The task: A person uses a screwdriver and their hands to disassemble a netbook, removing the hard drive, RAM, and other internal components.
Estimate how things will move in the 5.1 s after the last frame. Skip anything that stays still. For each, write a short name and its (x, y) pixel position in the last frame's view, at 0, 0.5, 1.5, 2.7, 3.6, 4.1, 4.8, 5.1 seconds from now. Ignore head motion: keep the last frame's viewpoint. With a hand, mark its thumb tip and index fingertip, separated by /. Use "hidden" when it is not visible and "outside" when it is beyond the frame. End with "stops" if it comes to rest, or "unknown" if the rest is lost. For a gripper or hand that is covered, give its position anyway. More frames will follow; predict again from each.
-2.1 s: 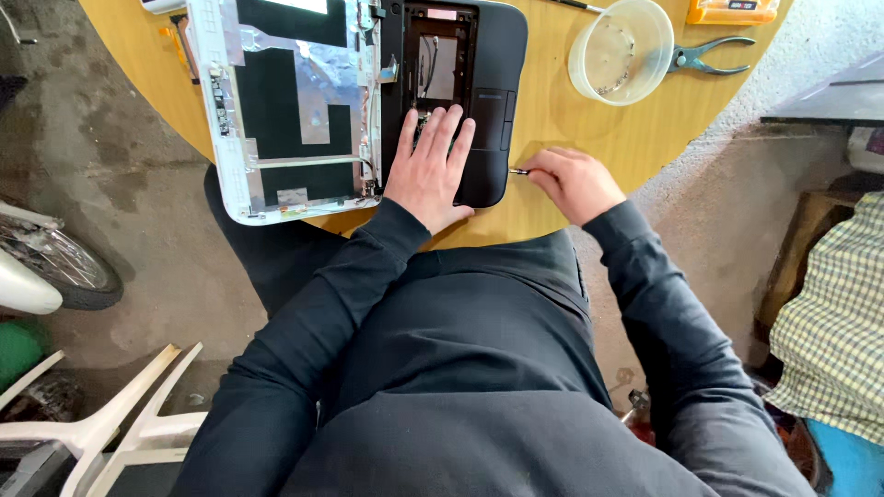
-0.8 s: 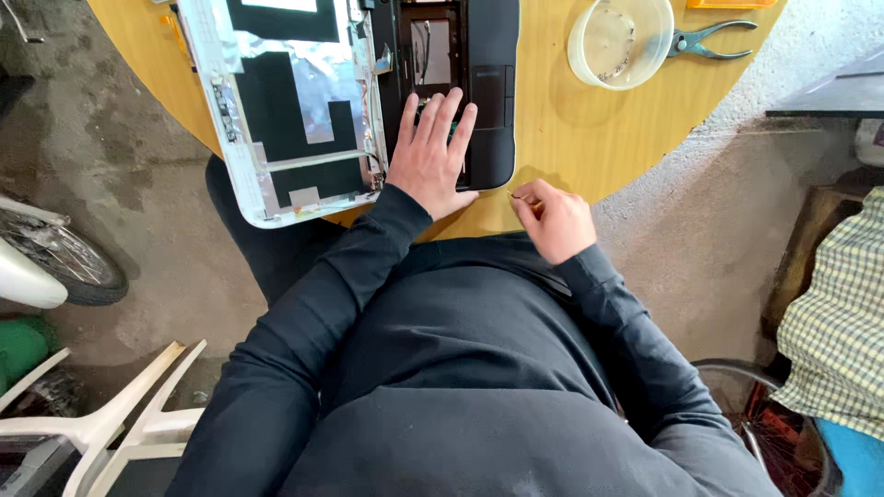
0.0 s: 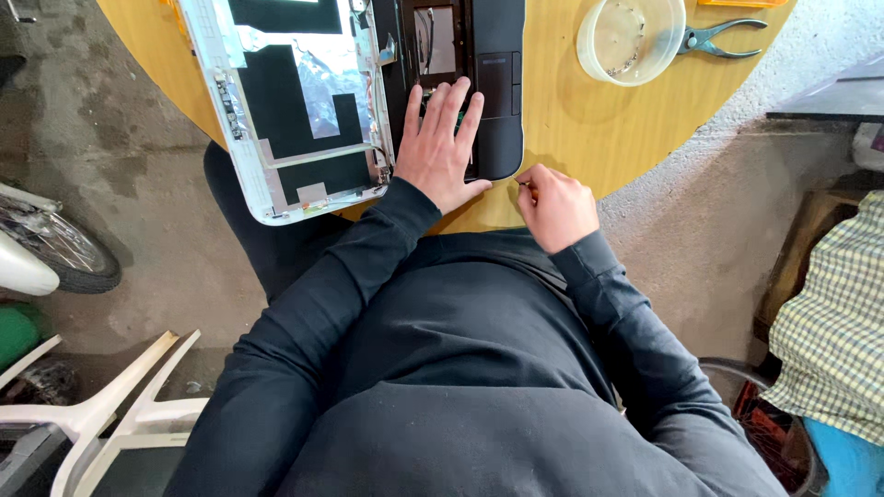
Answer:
orange-handled screwdriver: (532, 193) (529, 192) (525, 190) (523, 193) (515, 192) (510, 193) (507, 197) (505, 199)
right hand: (528, 185)/(524, 182) (538, 175)/(530, 175) (519, 187)/(522, 190) (515, 190)/(515, 189) (508, 191)/(510, 191) (503, 187)/(503, 187) (512, 196)/(508, 191) (498, 193)/(503, 195)

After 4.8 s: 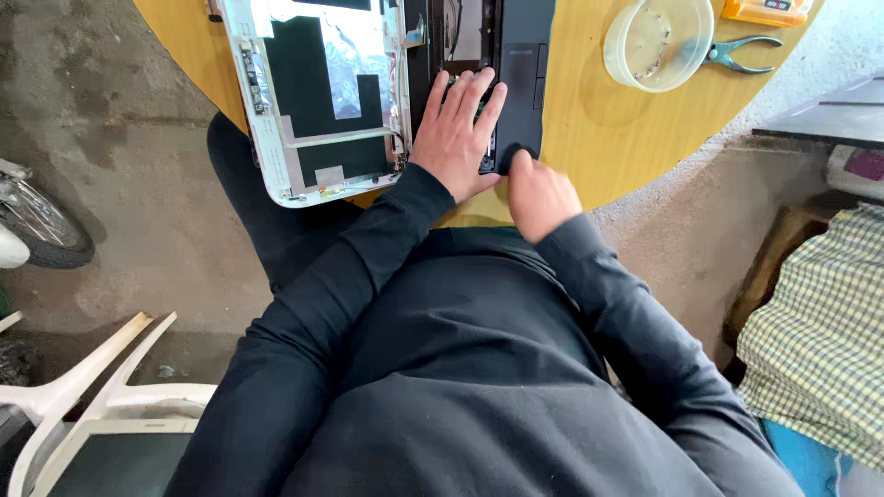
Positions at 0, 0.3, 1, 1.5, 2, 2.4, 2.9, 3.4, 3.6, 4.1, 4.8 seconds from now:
open white netbook: (398, 54) (401, 52) (404, 51) (394, 76) (410, 114) (417, 122) (408, 114) (400, 109) stops
orange-handled screwdriver: (523, 192) (521, 193) (539, 193) (554, 187) (540, 195) (532, 204) (528, 196) (520, 191) (518, 189) hidden hidden
black palmrest cover: (492, 61) (495, 61) (492, 65) (481, 55) (465, 69) (466, 79) (466, 78) (460, 75) stops
left hand: (501, 175)/(501, 85) (505, 170)/(507, 88) (463, 227)/(461, 194) (280, 200)/(311, 194) (372, 258)/(373, 275) (378, 277)/(345, 316) (489, 183)/(486, 184) (468, 181)/(475, 180) (467, 176)/(473, 179) (464, 175)/(467, 178) (489, 170)/(490, 167)
right hand: (526, 191)/(523, 186) (514, 187)/(518, 190) (528, 184)/(533, 175) (549, 180)/(551, 171) (529, 186)/(530, 175) (516, 197)/(515, 191) (518, 192)/(517, 185) (513, 192)/(518, 191) (512, 188)/(518, 189) (507, 174)/(508, 178) (505, 191)/(512, 183)

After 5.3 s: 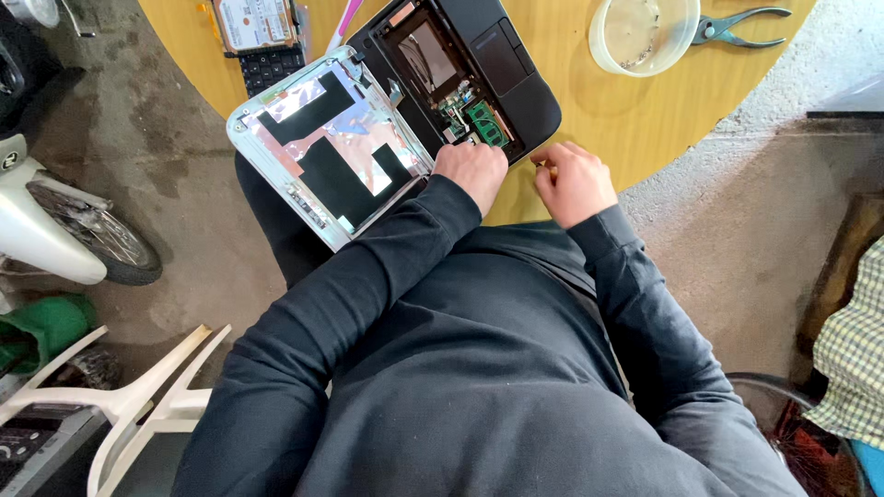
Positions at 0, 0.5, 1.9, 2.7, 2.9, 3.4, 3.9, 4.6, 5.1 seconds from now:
open white netbook: (396, 112) (398, 112) (406, 95) (429, 89) (424, 88) (433, 88) (438, 92) (442, 83) (442, 83)
orange-handled screwdriver: (550, 170) (543, 155) (582, 147) (555, 132) (547, 158) (552, 167) (553, 179) (567, 130) (559, 117)
black palmrest cover: (454, 80) (457, 77) (476, 103) (460, 143) (454, 149) (460, 153) (457, 160) (456, 149) (456, 148)
left hand: (481, 171)/(487, 169) (496, 152)/(507, 137) (460, 185)/(467, 181) (412, 198)/(379, 171) (403, 185)/(376, 166) (377, 188)/(372, 178) (375, 191)/(375, 179) (379, 181)/(368, 164) (421, 219)/(426, 175)
right hand: (542, 171)/(537, 165) (542, 158)/(541, 155) (561, 133)/(562, 129) (534, 132)/(557, 117) (525, 157)/(549, 139) (531, 166)/(555, 146) (530, 181)/(555, 159) (575, 133)/(564, 110) (489, 176)/(489, 152)

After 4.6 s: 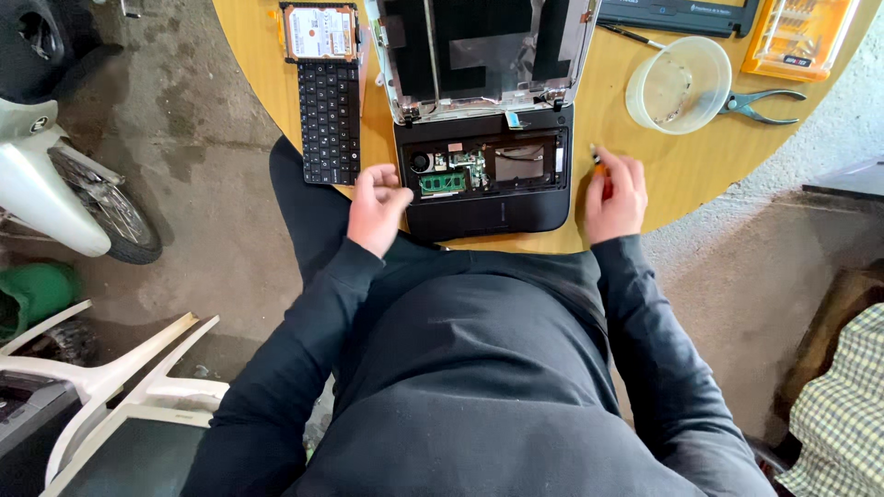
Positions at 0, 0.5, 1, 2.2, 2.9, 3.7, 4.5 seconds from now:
black palmrest cover: (485, 173) (485, 172) (484, 172) (487, 184) (508, 190) (526, 201) (532, 225)
left hand: (408, 193)/(398, 175) (442, 234)/(454, 193) (438, 238)/(453, 190) (452, 251)/(457, 204) (460, 248)/(472, 204) (465, 264)/(486, 214) (456, 255)/(445, 256)
right hand: (600, 173)/(592, 150) (516, 202)/(520, 179) (508, 229)/(497, 186) (518, 251)/(511, 194) (524, 272)/(523, 201) (531, 286)/(526, 217) (525, 245)/(529, 232)

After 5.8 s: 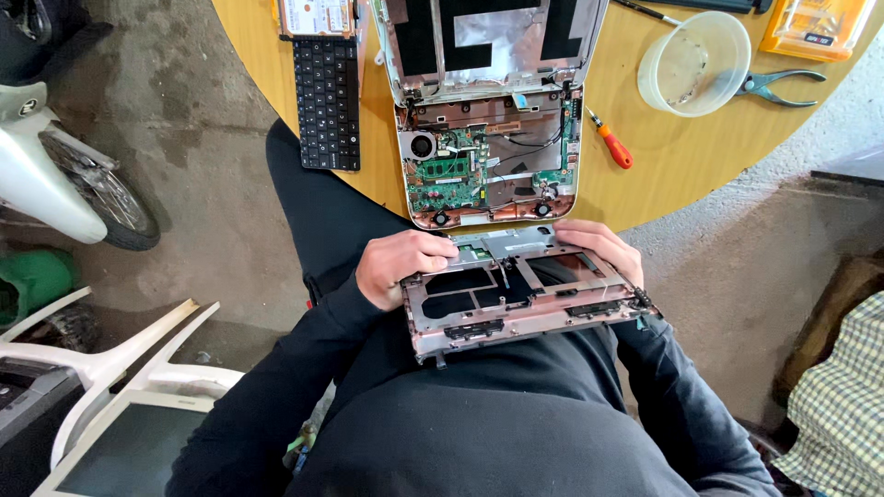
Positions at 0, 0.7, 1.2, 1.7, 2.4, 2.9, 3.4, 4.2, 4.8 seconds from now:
black palmrest cover: (522, 291) (508, 286) (510, 266) (485, 165) (467, 134) (450, 135) (458, 130) (450, 135) (450, 135)
left hand: (442, 269)/(447, 269) (449, 249)/(447, 256) (446, 230)/(443, 239) (423, 203)/(415, 197) (421, 200)/(409, 193) (413, 202)/(401, 194) (418, 200)/(404, 192) (413, 202)/(400, 196) (410, 201)/(401, 193)
right hand: (551, 265)/(556, 237) (568, 255)/(562, 251) (556, 242)/(554, 228) (526, 239)/(524, 240) (485, 236)/(495, 239) (511, 250)/(522, 248) (482, 240)/(491, 236) (493, 231)/(502, 235) (488, 230)/(495, 236)

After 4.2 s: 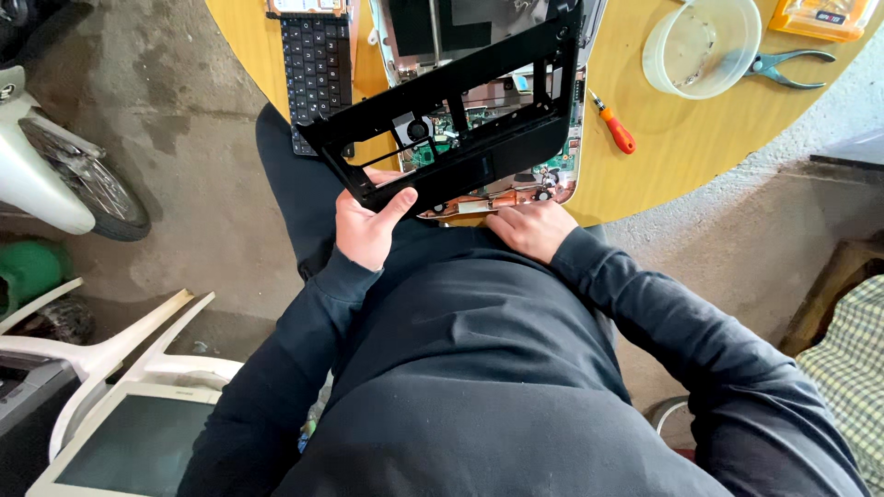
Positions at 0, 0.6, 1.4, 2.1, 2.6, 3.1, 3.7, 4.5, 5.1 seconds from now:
black palmrest cover: (450, 120) (450, 120) (450, 119) (408, 100) (468, 202) (471, 257) (462, 259) (460, 259) (448, 287)
left hand: (413, 191)/(400, 184) (410, 189)/(400, 182) (414, 189)/(401, 182) (378, 179)/(366, 173) (409, 216)/(386, 208) (369, 212)/(397, 177) (397, 180)/(402, 161) (394, 177)/(394, 163) (430, 218)/(439, 217)
right hand: (495, 220)/(503, 224) (489, 219)/(497, 225) (496, 217)/(506, 222) (711, 41)/(714, 53) (604, 138)/(526, 164) (543, 212)/(527, 188) (532, 204)/(522, 175) (539, 197)/(530, 164) (499, 161)/(505, 158)

